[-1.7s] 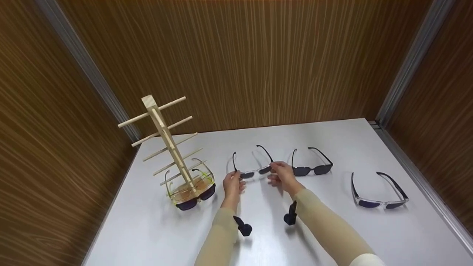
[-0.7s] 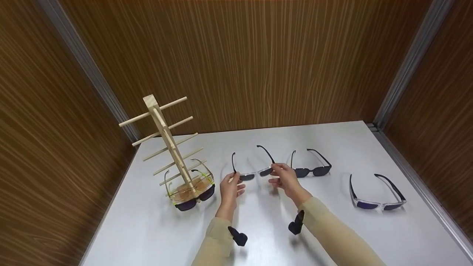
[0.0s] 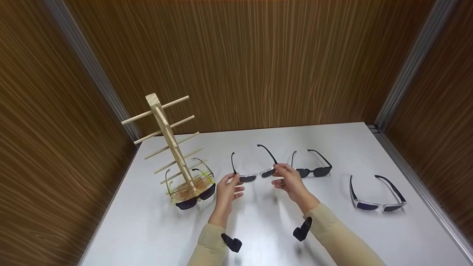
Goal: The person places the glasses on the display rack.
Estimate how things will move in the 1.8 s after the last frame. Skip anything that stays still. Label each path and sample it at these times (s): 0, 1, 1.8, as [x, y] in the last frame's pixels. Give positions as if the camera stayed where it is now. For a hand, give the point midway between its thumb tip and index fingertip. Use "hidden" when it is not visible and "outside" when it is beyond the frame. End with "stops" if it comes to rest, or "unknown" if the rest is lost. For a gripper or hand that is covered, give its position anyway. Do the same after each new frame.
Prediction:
left hand: [242, 172] [241, 175] [234, 184]

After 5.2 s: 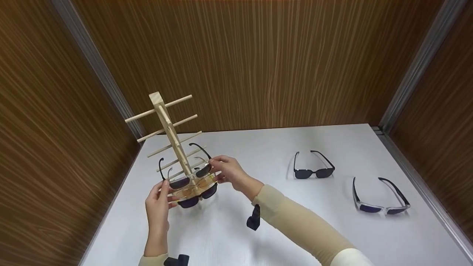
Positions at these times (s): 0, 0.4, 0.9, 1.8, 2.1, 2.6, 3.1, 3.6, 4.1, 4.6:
left hand: [172, 178] [171, 178] [168, 180] [169, 189] [173, 193] [188, 201] [202, 202] [216, 202] [233, 201] [248, 200]
right hand: [214, 160] [213, 162] [215, 163] [226, 168] [229, 170] [236, 177] [247, 183] [265, 187] [282, 192] [301, 193]

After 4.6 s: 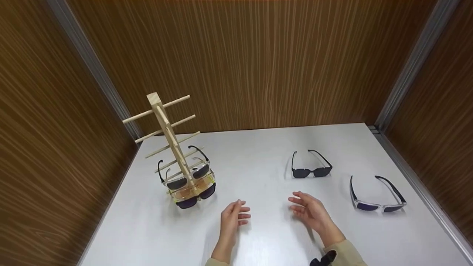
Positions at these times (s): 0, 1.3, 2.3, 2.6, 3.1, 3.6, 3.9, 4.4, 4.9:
left hand: [246, 200] [270, 195] [282, 182] [287, 177] [290, 170] [295, 170] stops
right hand: [299, 192] [329, 186] [339, 175] [339, 172] [336, 168] stops

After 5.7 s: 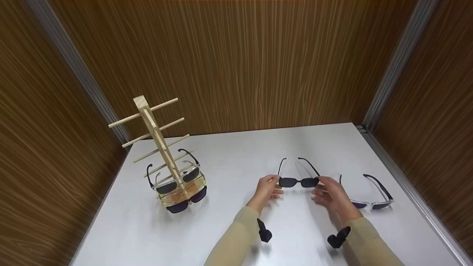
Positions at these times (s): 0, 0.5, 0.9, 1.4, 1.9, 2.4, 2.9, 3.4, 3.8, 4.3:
black-framed sunglasses: [299, 182] [295, 183] [288, 181] [281, 182] [274, 185] [264, 188] [254, 185] [241, 180] [231, 177] [218, 176]
left hand: [283, 175] [279, 176] [272, 175] [265, 177] [256, 182] [246, 186] [236, 184] [221, 180] [209, 179] [193, 180]
right hand: [322, 177] [318, 177] [312, 174] [305, 174] [296, 174] [287, 177] [277, 173] [265, 166] [255, 162] [240, 158]

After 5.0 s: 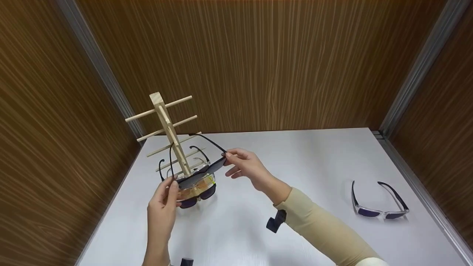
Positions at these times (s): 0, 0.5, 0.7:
black-framed sunglasses: [203, 173] [190, 167] [185, 163]
left hand: [180, 177] [166, 171] [162, 167]
right hand: [229, 154] [216, 148] [212, 146]

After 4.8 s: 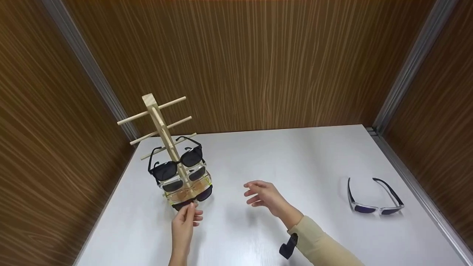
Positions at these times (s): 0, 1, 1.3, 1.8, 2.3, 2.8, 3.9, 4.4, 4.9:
left hand: [200, 202] [223, 202] [230, 202] [245, 203] [258, 203] [270, 206] [298, 206] [315, 209] [326, 206]
right hand: [250, 184] [270, 187] [277, 188] [287, 194] [302, 198] [315, 203] [353, 210] [368, 213] [387, 216]

